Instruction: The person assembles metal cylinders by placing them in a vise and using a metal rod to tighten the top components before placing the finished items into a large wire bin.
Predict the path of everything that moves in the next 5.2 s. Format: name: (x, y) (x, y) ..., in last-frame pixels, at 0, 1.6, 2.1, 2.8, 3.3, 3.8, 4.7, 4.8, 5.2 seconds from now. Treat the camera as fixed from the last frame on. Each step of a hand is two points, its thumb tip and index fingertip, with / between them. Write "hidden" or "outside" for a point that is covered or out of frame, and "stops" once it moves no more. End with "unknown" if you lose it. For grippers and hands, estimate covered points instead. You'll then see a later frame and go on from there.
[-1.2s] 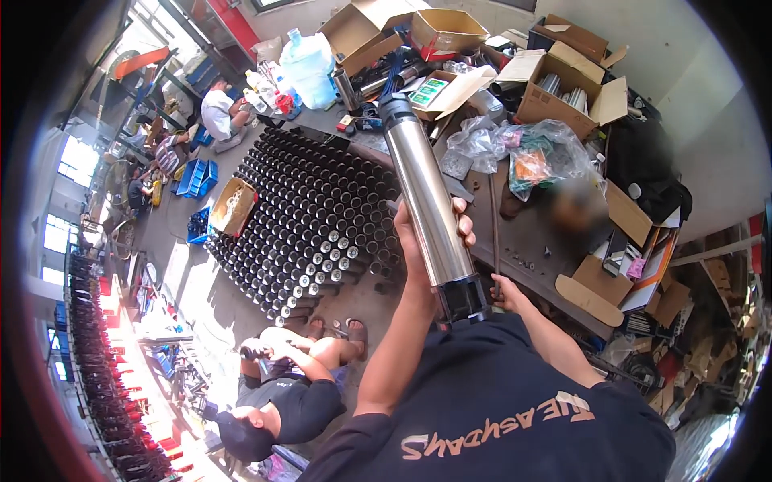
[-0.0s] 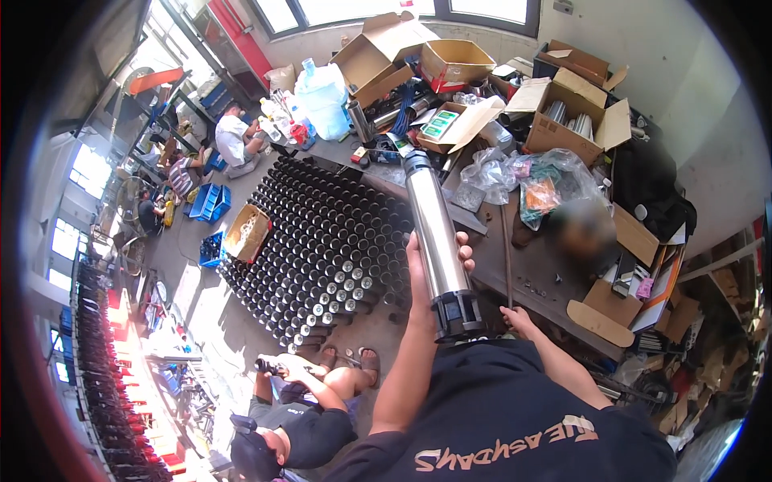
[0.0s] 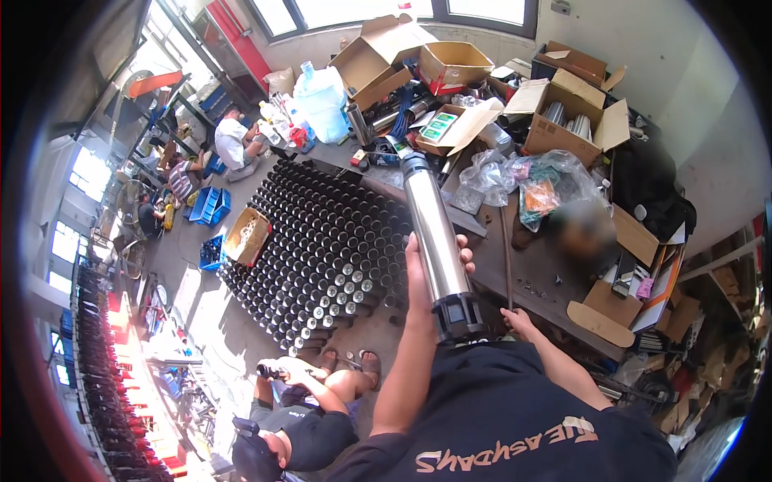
steel cylinder with black end caps: (435, 241) (403, 238) (420, 252) (432, 246) (446, 245) (606, 382) (596, 400) hidden hidden
left hand: (411, 234)/(449, 226) (372, 250)/(414, 223) (394, 238)/(431, 245) (400, 231)/(446, 241) (428, 255)/(472, 277) (590, 403)/(594, 390) (450, 370)/(442, 367) (432, 367)/(423, 364) (408, 328)/(396, 324)
right hand: (501, 308)/(505, 317) (525, 329)/(535, 329) (529, 339)/(537, 340) (529, 338)/(535, 341) (527, 351)/(527, 352) (553, 403)/(560, 389) (575, 400)/(574, 404) (561, 402)/(560, 406) (531, 335)/(534, 333)

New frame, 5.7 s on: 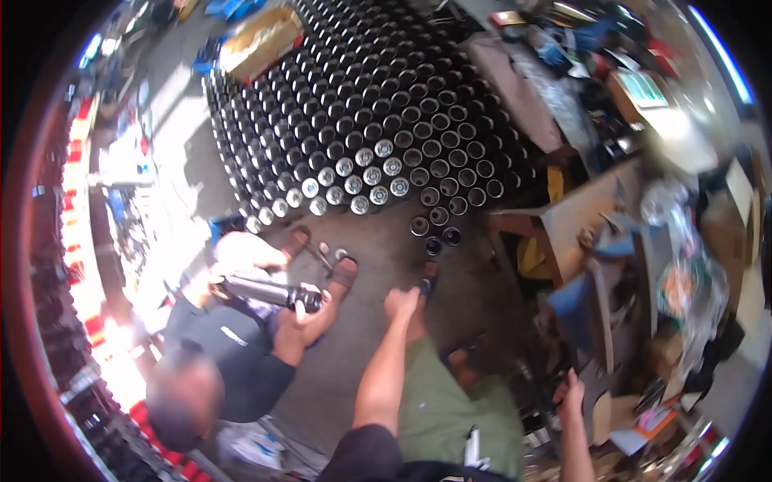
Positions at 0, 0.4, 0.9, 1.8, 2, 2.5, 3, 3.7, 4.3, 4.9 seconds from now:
steel cylinder with black end caps: (425, 286) (464, 462) (698, 288) (687, 319) (697, 310) (691, 320) (685, 292) (713, 320) (708, 331) (708, 331)
long metal rod: (614, 352) (622, 357) (628, 415) (666, 455) hidden (746, 278) (746, 251) (743, 223) (717, 293) (685, 343)
left hand: (419, 291)/(412, 297) outside/(503, 444) (750, 295)/(750, 268) (722, 346)/(731, 322) (728, 339)/(740, 310) (732, 352)/(741, 323) (743, 333)/(740, 306) (731, 365)/(725, 349) unknown
right hand: (572, 373)/(563, 380) (571, 401)/(561, 409) (564, 444)/(555, 450) outside outside unknown

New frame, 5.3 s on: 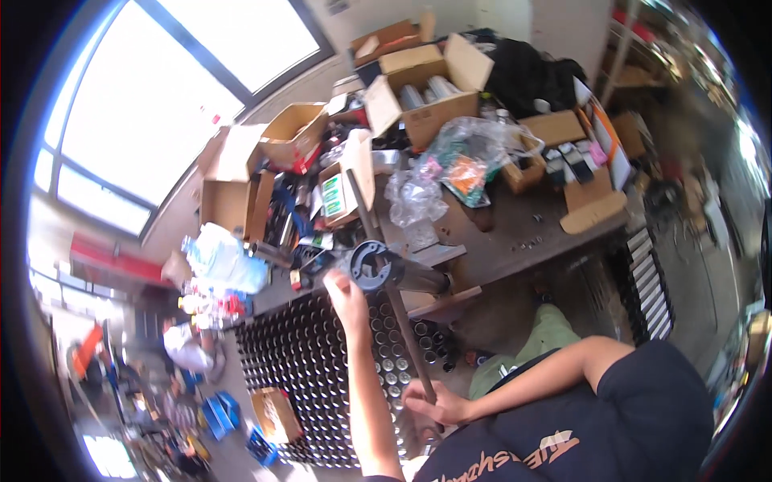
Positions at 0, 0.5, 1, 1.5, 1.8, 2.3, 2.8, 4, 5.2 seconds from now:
steel cylinder with black end caps: (405, 275) (405, 275) (405, 275) (405, 275) (405, 275) (405, 275) (384, 281) (446, 328) (595, 263)
long metal rod: (391, 289) (367, 224) (323, 263) (443, 237) (433, 243) (454, 240) (567, 206) (527, 301) hidden
left hand: (357, 279)/(345, 273) (413, 328)/(403, 338) (342, 327)/(331, 339) (346, 262)/(330, 267) (334, 254)/(323, 257) (346, 265)/(332, 253) (409, 307)/(387, 281) (416, 347)/(469, 308) (603, 263)/(602, 274)
right hand: (410, 392)/(413, 396) (358, 149)/(350, 144) (408, 149)/(413, 138) (551, 195)/(557, 177) (553, 191)/(559, 177) (551, 266)/(558, 260) (631, 185)/(642, 187) (556, 281)/(557, 286) (613, 324)/(598, 305)

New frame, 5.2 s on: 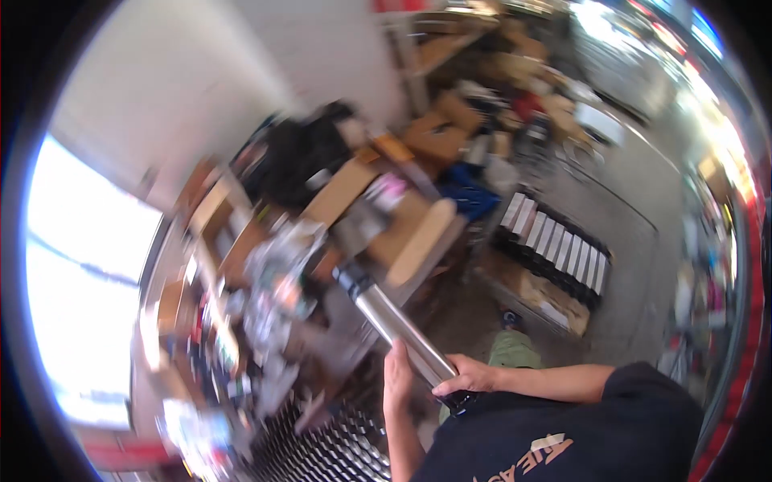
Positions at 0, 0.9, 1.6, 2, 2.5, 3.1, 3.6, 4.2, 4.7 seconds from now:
steel cylinder with black end caps: (401, 335) (535, 231) hidden hidden hidden hidden hidden hidden hidden
steel cylinder with black end caps: hidden hidden (406, 427) (414, 436) (340, 481) (258, 415) (257, 408) (261, 403) (270, 399)
long metal rod: hidden hidden hidden hidden (313, 362) (318, 377) (278, 406) (241, 362) (223, 335)
left hand: (393, 342)/(414, 341) (456, 392)/(453, 398) (418, 421)/(415, 433) (423, 431)/(428, 431) (365, 479)/(352, 477) (226, 406)/(223, 412) (257, 397)/(242, 399) (253, 393)/(239, 397) (255, 390)/(246, 400)
right hand: (438, 391)/(424, 371) (531, 246)/(536, 244) (421, 332)/(423, 324) (394, 327)/(403, 329) (402, 323)/(421, 323) (435, 336)/(454, 331) (406, 339)/(424, 331) outside (252, 290)/(257, 285)

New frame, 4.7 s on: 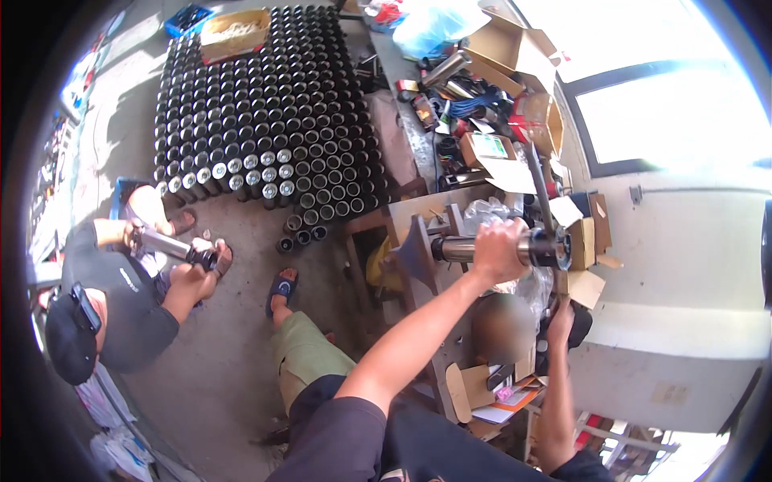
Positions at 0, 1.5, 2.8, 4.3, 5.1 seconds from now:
steel cylinder with black end caps: (495, 249) (485, 218) (485, 218) (475, 326) (456, 308)
long metal rod: (546, 223) (531, 196) (586, 359) (545, 391) (586, 401)
left hand: (521, 257)/(521, 232) (479, 191)/(462, 189) (467, 225)/(478, 223) (468, 290)/(478, 337) (452, 279)/(464, 314)
right hand: (556, 296)/(551, 295) (558, 206)/(561, 207) (509, 335)/(504, 340) (404, 363)/(396, 373) (420, 393)/(407, 406)

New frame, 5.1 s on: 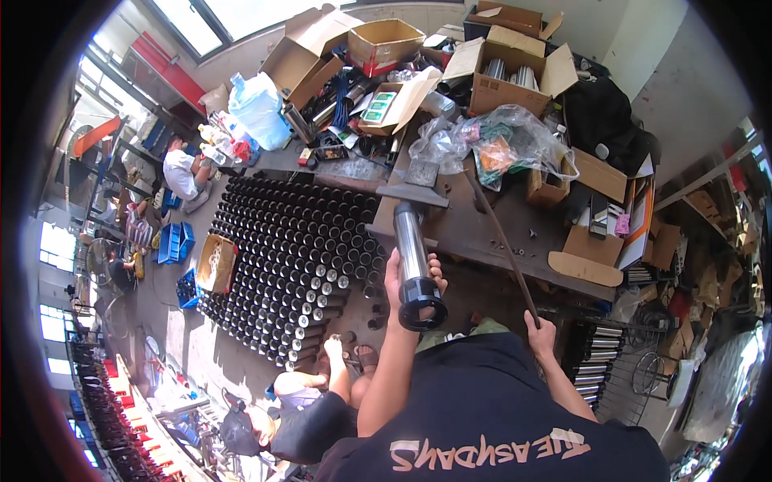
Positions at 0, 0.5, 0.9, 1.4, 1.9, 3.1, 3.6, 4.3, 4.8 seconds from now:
steel cylinder with black end caps: (414, 261) (396, 187) (384, 176) (385, 181) (384, 178) (403, 207) (404, 223) (408, 240) (410, 249)
long metal rod: (505, 247) (480, 194) (485, 156) (479, 161) (478, 166) (473, 243) stops
left hand: (393, 249)/(431, 254) (376, 174)/(389, 165) (367, 169)/(391, 171) (376, 168)/(401, 190) (381, 172)/(393, 176) (389, 244)/(434, 206) (389, 238)/(434, 229) (380, 231)/(425, 233) (390, 234)/(428, 236)
right hand: (527, 312)/(533, 329) (553, 247)/(565, 257) (566, 169)/(577, 179) (579, 166)/(588, 186) (585, 175)/(590, 188) (489, 274)/(482, 281) (522, 310)/(521, 317) (510, 316)/(513, 322) (509, 325)/(515, 328)

